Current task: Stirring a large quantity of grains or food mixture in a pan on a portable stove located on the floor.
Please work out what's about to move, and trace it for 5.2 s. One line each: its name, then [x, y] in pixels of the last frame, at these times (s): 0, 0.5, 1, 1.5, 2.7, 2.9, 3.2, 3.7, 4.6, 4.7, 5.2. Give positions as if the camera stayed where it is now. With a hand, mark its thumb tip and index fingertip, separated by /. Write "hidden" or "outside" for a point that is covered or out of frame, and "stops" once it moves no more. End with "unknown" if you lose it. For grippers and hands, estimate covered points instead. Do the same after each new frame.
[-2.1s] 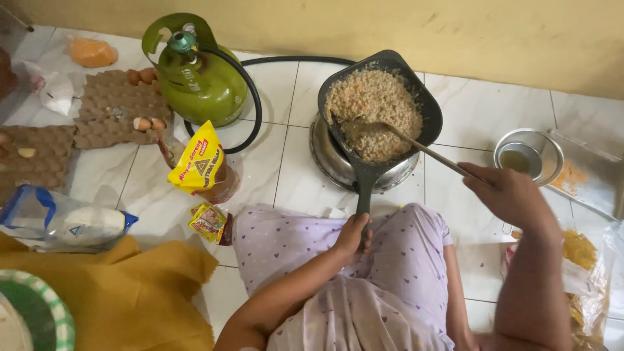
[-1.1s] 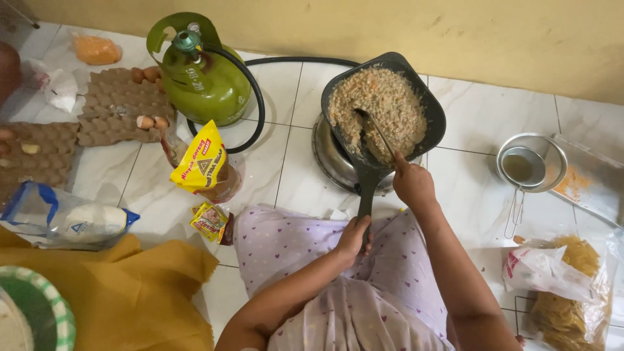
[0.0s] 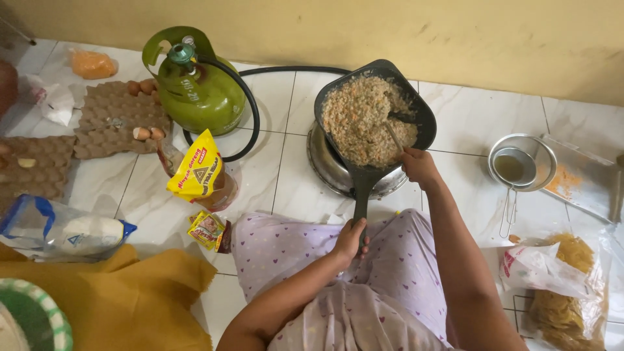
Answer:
long-handled metal spoon: [394, 137] [397, 162] [426, 176] [392, 135] [421, 113] [418, 109] [399, 102] [372, 122] [436, 151] [429, 160] [367, 152]
right hand: [403, 154]/[403, 151] [435, 201]/[427, 183] [468, 209]/[457, 192] [404, 167]/[406, 153] [432, 147]/[435, 140] [425, 141]/[428, 136] [412, 134]/[411, 127] [388, 156]/[388, 148] [494, 177]/[489, 164] [485, 185]/[477, 172] [395, 190]/[389, 175]

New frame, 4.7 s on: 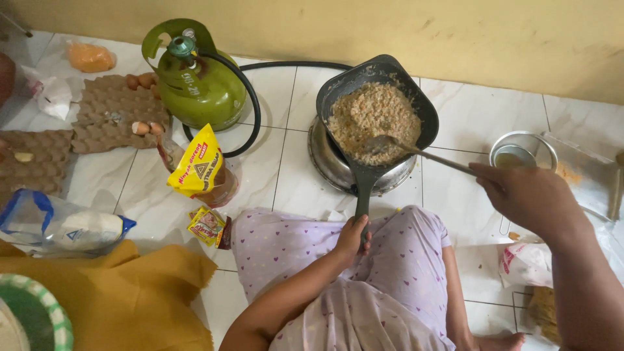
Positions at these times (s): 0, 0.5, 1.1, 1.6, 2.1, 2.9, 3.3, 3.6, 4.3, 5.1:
long-handled metal spoon: [431, 157] [368, 150] [419, 156] [383, 161] [398, 129] [390, 144] [412, 123] [457, 153] [394, 132] [421, 143]
right hand: [487, 182]/[479, 169] [396, 187]/[390, 172] [472, 182]/[459, 172] [409, 199]/[400, 178] [433, 157]/[426, 144] [408, 174]/[406, 161] [442, 153]/[440, 141] [508, 173]/[491, 162] [409, 159]/[409, 148] [456, 167]/[448, 156]

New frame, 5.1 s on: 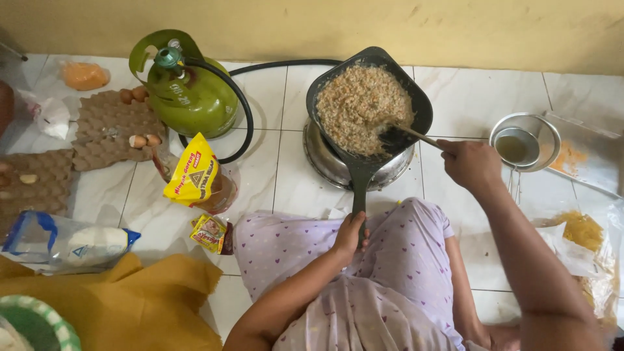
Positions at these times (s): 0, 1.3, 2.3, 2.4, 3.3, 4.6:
long-handled metal spoon: [413, 134] [386, 129] [421, 159] [410, 161] [382, 126] [401, 144]
right hand: [450, 155]/[441, 144] [393, 148]/[394, 143] [464, 186]/[454, 172] [448, 187]/[439, 172] [395, 152]/[394, 141] [433, 172]/[424, 159]

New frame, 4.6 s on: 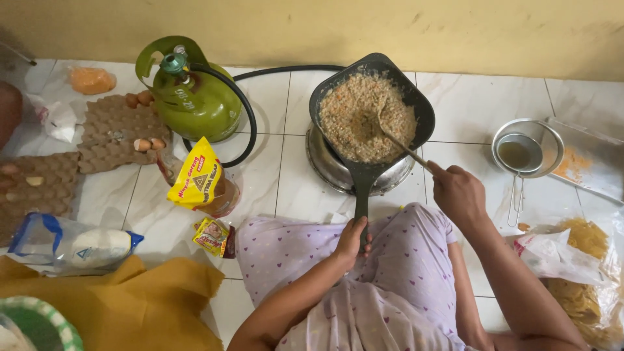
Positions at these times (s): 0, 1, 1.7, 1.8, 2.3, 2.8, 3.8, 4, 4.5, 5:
long-handled metal spoon: [406, 149] [379, 132] [437, 170] [426, 170] [396, 138] [422, 134] [429, 171] [423, 171] [383, 151] [384, 137]
right hand: [438, 178]/[429, 165] [399, 164]/[399, 155] [485, 207]/[478, 190] [464, 202]/[458, 187] [415, 170]/[418, 160] [434, 164]/[436, 158] [476, 202]/[471, 190] [471, 195]/[466, 187] [407, 192]/[403, 168] [407, 174]/[401, 154]

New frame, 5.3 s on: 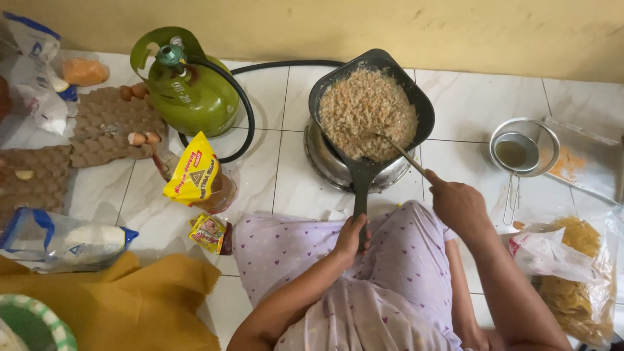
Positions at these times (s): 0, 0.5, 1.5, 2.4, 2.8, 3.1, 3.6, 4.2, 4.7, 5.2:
long-handled metal spoon: [406, 155] [418, 145] [420, 132] [387, 101] [379, 101] [370, 116] [363, 138] [432, 162] [370, 160] [404, 137]
right hand: [438, 191]/[430, 175] [444, 184]/[443, 171] [419, 169]/[425, 159] [392, 134]/[396, 122] [379, 138]/[385, 125] [376, 153]/[380, 136] [386, 179]/[385, 163] [490, 195]/[473, 178] [396, 200]/[390, 182] [446, 173]/[440, 160]

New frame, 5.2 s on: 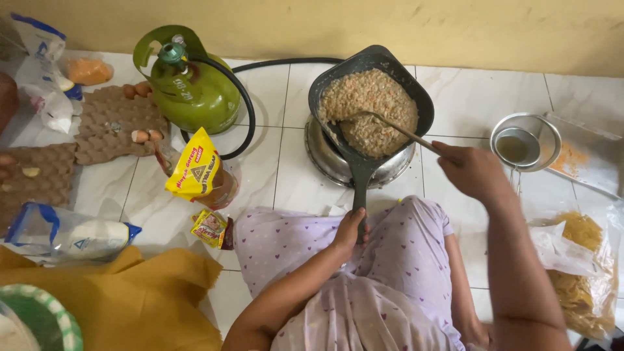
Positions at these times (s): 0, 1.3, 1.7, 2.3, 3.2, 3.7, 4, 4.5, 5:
long-handled metal spoon: [401, 130] [437, 138] [397, 141] [433, 117] [388, 132] [434, 163] [399, 159] [380, 120] [422, 148]
right hand: [443, 164]/[437, 151] [475, 152]/[468, 145] [417, 171]/[415, 157] [456, 156]/[458, 143] [409, 165]/[408, 152] [479, 195]/[470, 180] [417, 193]/[414, 178] [393, 150]/[393, 138] [464, 181]/[456, 166]

